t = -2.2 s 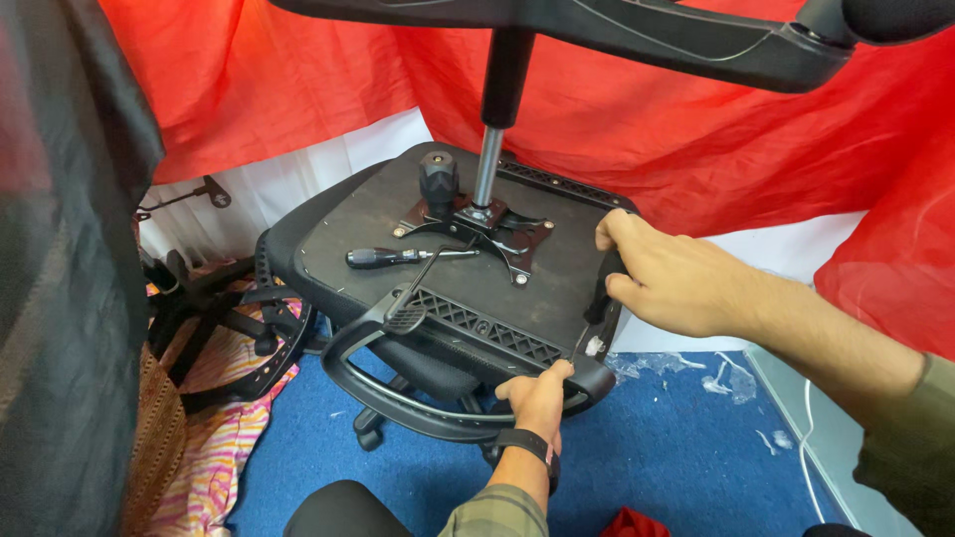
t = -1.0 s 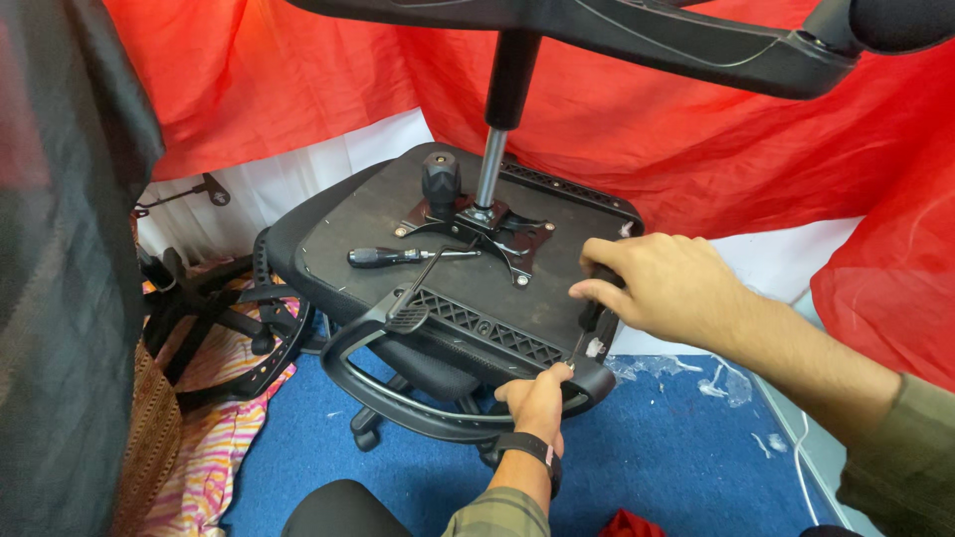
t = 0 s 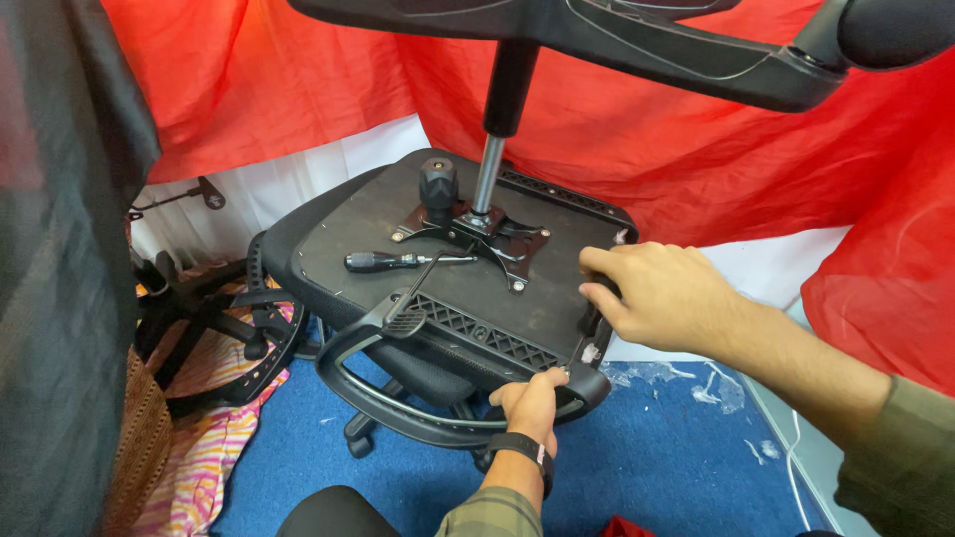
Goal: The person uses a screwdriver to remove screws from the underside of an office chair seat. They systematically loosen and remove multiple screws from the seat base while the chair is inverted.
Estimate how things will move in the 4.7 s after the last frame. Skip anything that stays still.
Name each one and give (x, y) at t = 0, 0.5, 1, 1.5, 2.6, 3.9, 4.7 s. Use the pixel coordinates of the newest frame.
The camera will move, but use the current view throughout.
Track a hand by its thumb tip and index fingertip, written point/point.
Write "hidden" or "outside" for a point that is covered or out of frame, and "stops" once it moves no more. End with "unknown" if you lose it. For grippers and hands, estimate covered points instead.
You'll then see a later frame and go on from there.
long black-handled screwdriver: (595, 307) (597, 307) (600, 308) (597, 313) (591, 317) (599, 290) (621, 274)
left hand: (562, 373)/(498, 400) (563, 374)/(496, 403) (560, 375)/(496, 402) (560, 376)/(512, 391) (559, 375)/(510, 391) (548, 383)/(506, 395) (469, 403)/(470, 400)
right hand: (590, 293)/(599, 277) (589, 285)/(602, 270) (606, 292)/(610, 272) (589, 294)/(630, 282) (591, 316)/(590, 288) (609, 294)/(609, 261) (637, 277)/(639, 237)

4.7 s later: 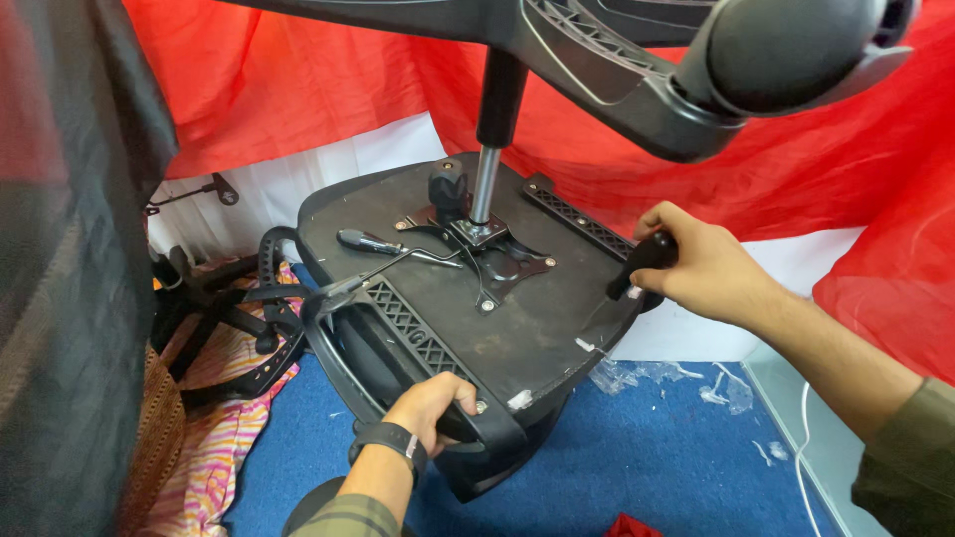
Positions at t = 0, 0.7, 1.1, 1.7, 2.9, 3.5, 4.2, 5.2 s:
black office chair: (472, 272) (473, 278) (470, 282) (457, 277) (449, 269) stops
long black-handled screwdriver: (627, 277) (680, 357) (679, 358) (622, 379) (608, 291) (622, 287) (607, 288) (610, 287)
left hand: (472, 402)/(474, 399) (402, 385)/(402, 384) (381, 380)/(371, 379) (494, 348)/(475, 317) (583, 388)/(557, 350) (587, 368)/(569, 389) (575, 363)/(553, 370) (576, 367)/(568, 374)
right hand: (643, 281)/(647, 241) (647, 323)/(644, 322) (623, 332)/(636, 322) (594, 390)/(611, 366) (598, 278)/(609, 246) (632, 281)/(619, 245) (616, 285)/(607, 253) (614, 287)/(611, 253)

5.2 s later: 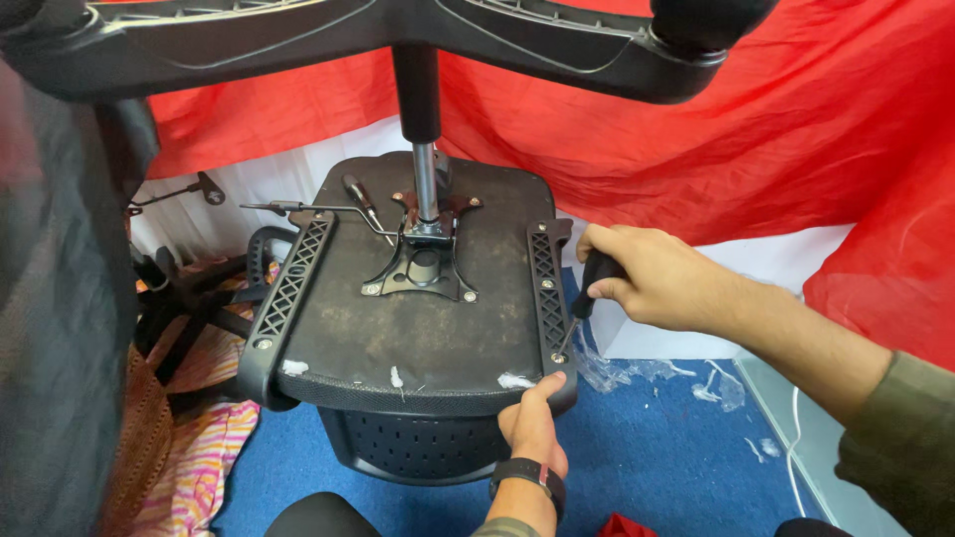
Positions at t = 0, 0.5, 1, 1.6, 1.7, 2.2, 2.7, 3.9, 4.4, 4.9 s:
black office chair: (422, 279) (422, 279) (422, 279) (413, 279) (412, 281) (409, 282) (423, 284) (432, 279) (447, 278) (473, 292)
long black-handled screwdriver: (588, 297) (586, 303) (591, 302) (626, 305) (627, 298) (608, 272) (577, 301) (566, 303) (547, 325) (592, 377)
left hand: (560, 376)/(553, 382) (559, 378)/(551, 389) (559, 378)/(552, 393) (550, 382)/(545, 384) (542, 389)/(535, 394) (506, 401)/(467, 419) (564, 407)/(504, 352) (511, 436)/(495, 351) (424, 409)/(444, 351) (409, 394)/(409, 355)
right hand: (592, 296)/(588, 261) (599, 309)/(575, 269) (582, 296)/(614, 269) (634, 287)/(657, 281) (636, 281)/(655, 272) (604, 249)/(610, 233) (583, 303)/(533, 273) (562, 316)/(521, 284) (536, 354)/(511, 308) (514, 366)/(507, 334)

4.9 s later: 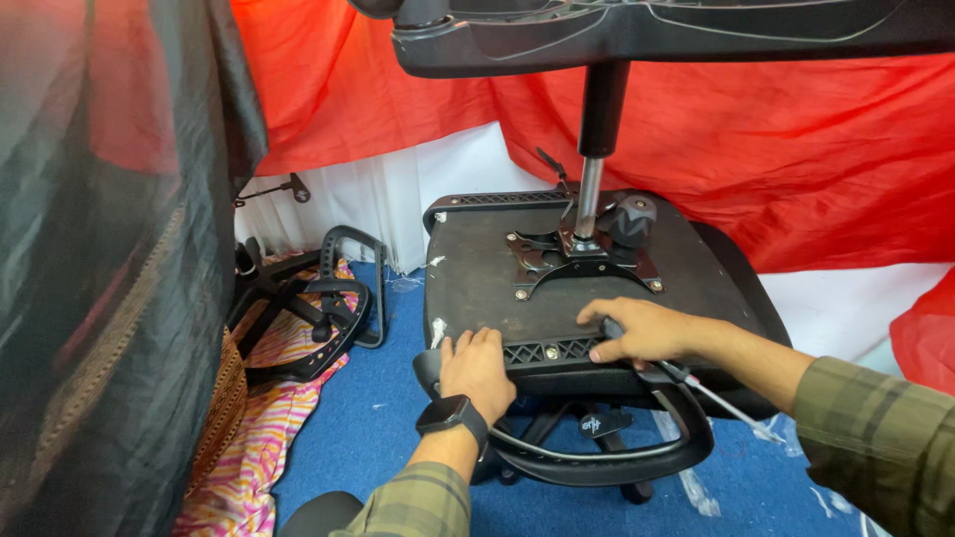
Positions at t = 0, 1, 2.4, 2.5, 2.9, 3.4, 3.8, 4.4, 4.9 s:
black office chair: (575, 283) (544, 287) stops
long black-handled screwdriver: (671, 370) (553, 292) (556, 293) (557, 294) (557, 295) (552, 297) (546, 300) (550, 294) (560, 297)
left hand: (495, 376)/(495, 342) (526, 357)/(512, 379) (533, 357)/(517, 390) (534, 357)/(519, 389) (533, 358)/(524, 386) (532, 358)/(521, 406) (529, 374)/(514, 343) (535, 381)/(526, 342) (536, 380)/(526, 345)
right hand: (596, 356)/(587, 328) (536, 264)/(551, 241) (554, 280)/(554, 249) (554, 280)/(554, 249) (549, 280)/(552, 247) (538, 283)/(551, 252) (537, 284)/(538, 273) (539, 297)/(538, 237) (556, 290)/(562, 266)

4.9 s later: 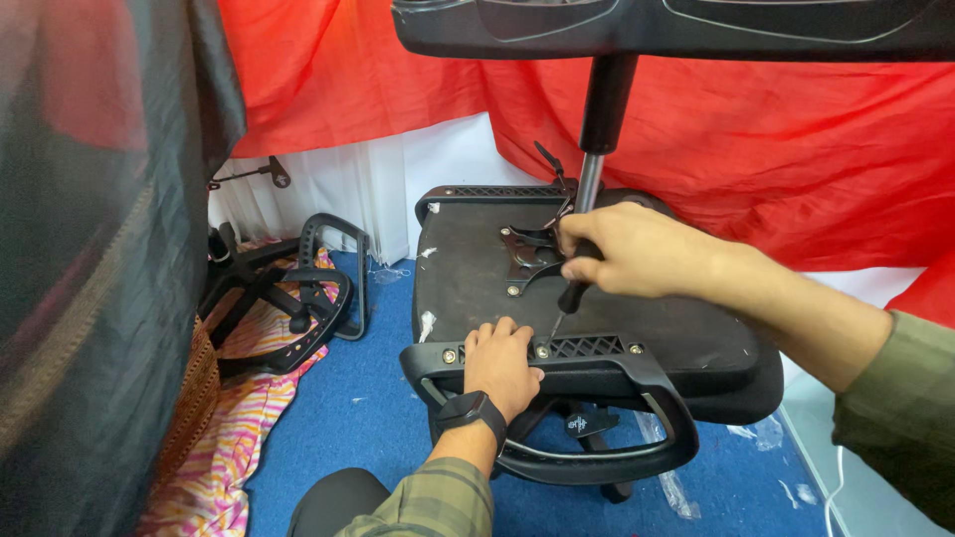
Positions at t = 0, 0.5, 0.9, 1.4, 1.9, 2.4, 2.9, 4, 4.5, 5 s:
right hand: (571, 283)/(578, 259) (564, 300)/(545, 240) (563, 293)/(566, 240) (569, 286)/(563, 268) (571, 290)/(572, 243) (573, 263)/(592, 231) (567, 289)/(555, 252) (570, 288)/(553, 244) (576, 292)/(577, 263) (573, 297)/(568, 268)

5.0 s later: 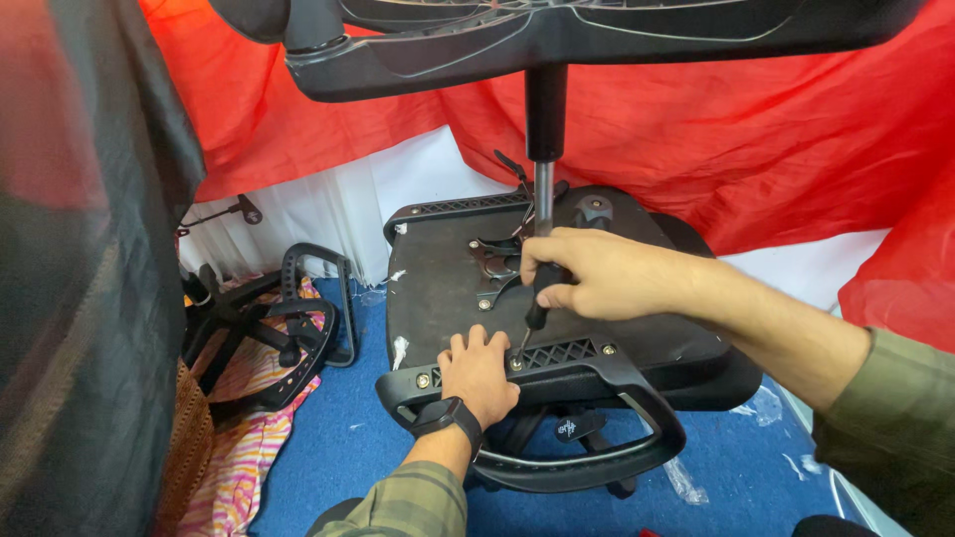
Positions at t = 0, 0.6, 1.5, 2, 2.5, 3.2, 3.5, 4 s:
left hand: (510, 390)/(507, 348) (504, 389)/(505, 348) (505, 391)/(507, 356) (505, 392)/(509, 355) (508, 385)/(511, 354) (518, 371)/(508, 362) (507, 363)/(510, 355) (505, 365)/(509, 358)
right hand: (528, 308)/(522, 279) (540, 299)/(539, 274) (534, 312)/(508, 263) (528, 287)/(549, 263) (534, 310)/(513, 296) (531, 304)/(538, 276) (537, 295)/(551, 263) (532, 318)/(519, 296)

